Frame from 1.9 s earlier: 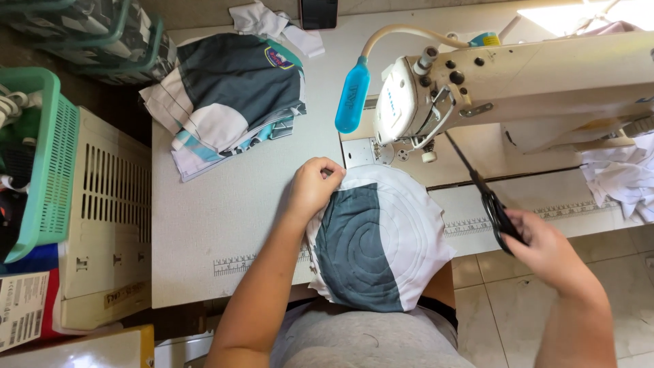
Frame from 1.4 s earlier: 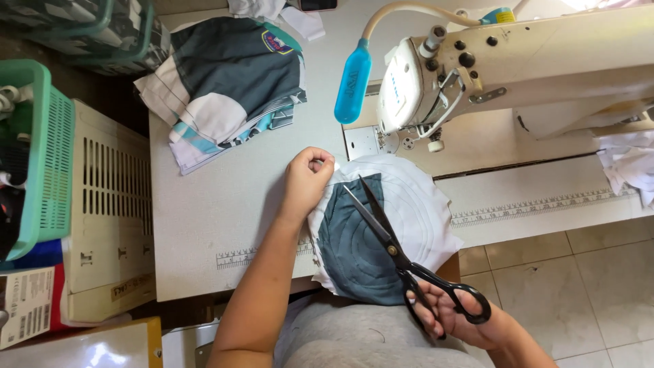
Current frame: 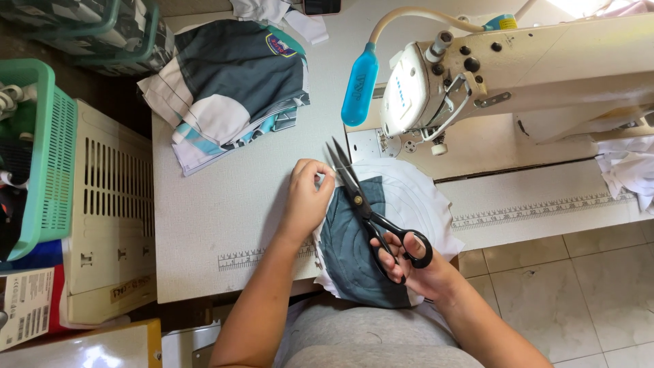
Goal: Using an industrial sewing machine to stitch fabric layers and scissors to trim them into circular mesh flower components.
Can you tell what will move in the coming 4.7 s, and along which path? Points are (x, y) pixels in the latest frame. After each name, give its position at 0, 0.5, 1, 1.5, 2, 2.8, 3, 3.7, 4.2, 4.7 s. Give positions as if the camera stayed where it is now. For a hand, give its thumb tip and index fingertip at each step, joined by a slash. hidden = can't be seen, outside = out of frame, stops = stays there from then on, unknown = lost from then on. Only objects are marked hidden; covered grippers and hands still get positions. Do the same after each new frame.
black-handled tailor's scissors: (366, 212) (519, 229) (505, 129) (509, 137) stops
round white and teal stitched fabric piece: (386, 232) (382, 235) (382, 235) (379, 234) (374, 233) (370, 231) (368, 233) (363, 240) stops
left hand: (326, 176)/(331, 179) (258, 357)/(263, 363) (310, 273)/(304, 260) (319, 225)/(309, 224) (373, 200)/(377, 173) (377, 200)/(373, 169) (375, 203)/(373, 173) (382, 183)/(383, 173) (385, 170)/(385, 168) (372, 166)/(378, 162)
right hand: (413, 238)/(374, 245) (536, 264)/(529, 243) (494, 166)/(521, 158) (427, 197)/(441, 185) (415, 197)/(426, 173) (411, 162)/(408, 156) (408, 165)/(399, 158) (409, 177)/(412, 178) (396, 188)/(397, 187) (412, 186)/(411, 181)

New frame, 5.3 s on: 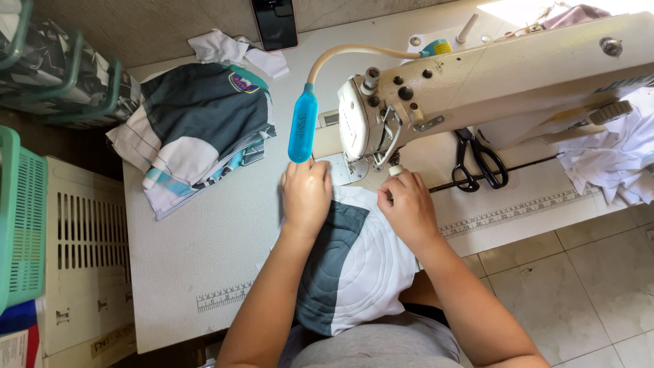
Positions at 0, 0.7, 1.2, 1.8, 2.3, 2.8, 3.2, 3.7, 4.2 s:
round white and teal stitched fabric piece: (345, 259) (344, 259) (344, 258) (338, 256) (331, 251) (324, 238) (323, 235) (305, 224) (294, 211)
left hand: (325, 174)/(328, 170) (342, 190)/(340, 195) (284, 143)/(280, 135) (351, 227)/(342, 197) (351, 219)/(352, 187) (348, 214)/(347, 180) (347, 208)/(346, 176) (334, 202)/(346, 173) (339, 204)/(346, 173)
right hand: (385, 190)/(386, 192) (367, 200)/(369, 199) (390, 203)/(386, 197) (364, 221)/(354, 206) (363, 215)/(355, 194) (361, 212)/(356, 189) (361, 208)/(355, 186) (348, 211)/(354, 185) (343, 218)/(350, 189)

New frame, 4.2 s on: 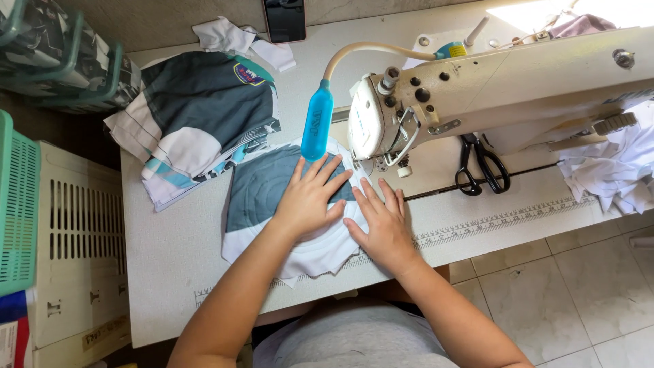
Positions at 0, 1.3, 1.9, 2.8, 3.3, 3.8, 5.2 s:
left hand: (343, 205)/(350, 173) (339, 207)/(342, 172) (340, 197)/(345, 161) (335, 184)/(346, 158) (335, 184)/(346, 156) (336, 183)/(346, 156) (329, 178)/(332, 150)
right hand: (346, 219)/(354, 190) (348, 268)/(353, 233) (350, 271)/(354, 233) (308, 297)/(309, 245) (308, 297)/(309, 245) (311, 297)/(311, 245) (354, 245)/(354, 215)

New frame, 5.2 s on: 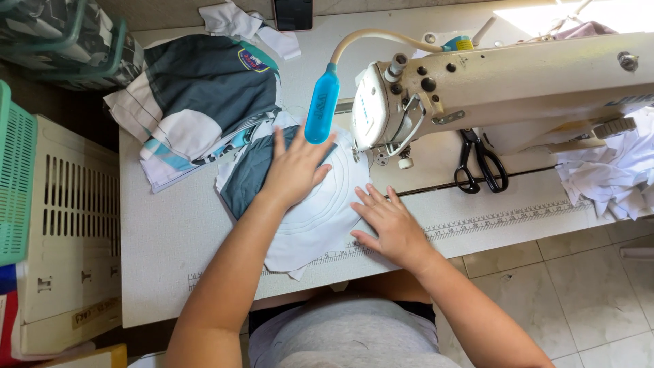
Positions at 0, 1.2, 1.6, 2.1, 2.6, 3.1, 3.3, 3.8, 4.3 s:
round white and teal stitched fabric piece: (294, 192) (304, 182) (302, 173) (301, 170) (297, 167) (297, 168) (296, 167) (295, 172) (297, 173)
left hand: (329, 167)/(333, 139) (341, 176)/(337, 142) (334, 164)/(325, 132) (334, 165)/(342, 149) (337, 172)/(329, 135) (334, 162)/(318, 129) (333, 163)/(336, 140) (342, 176)/(338, 145) (342, 174)/(325, 138)
right hand: (351, 235)/(352, 206) (352, 215)/(354, 193) (365, 187)/(372, 162) (357, 209)/(357, 192) (363, 192)/(367, 178) (355, 199)/(352, 183) (365, 194)/(361, 182) (360, 201)/(354, 186) (358, 206)/(352, 189)

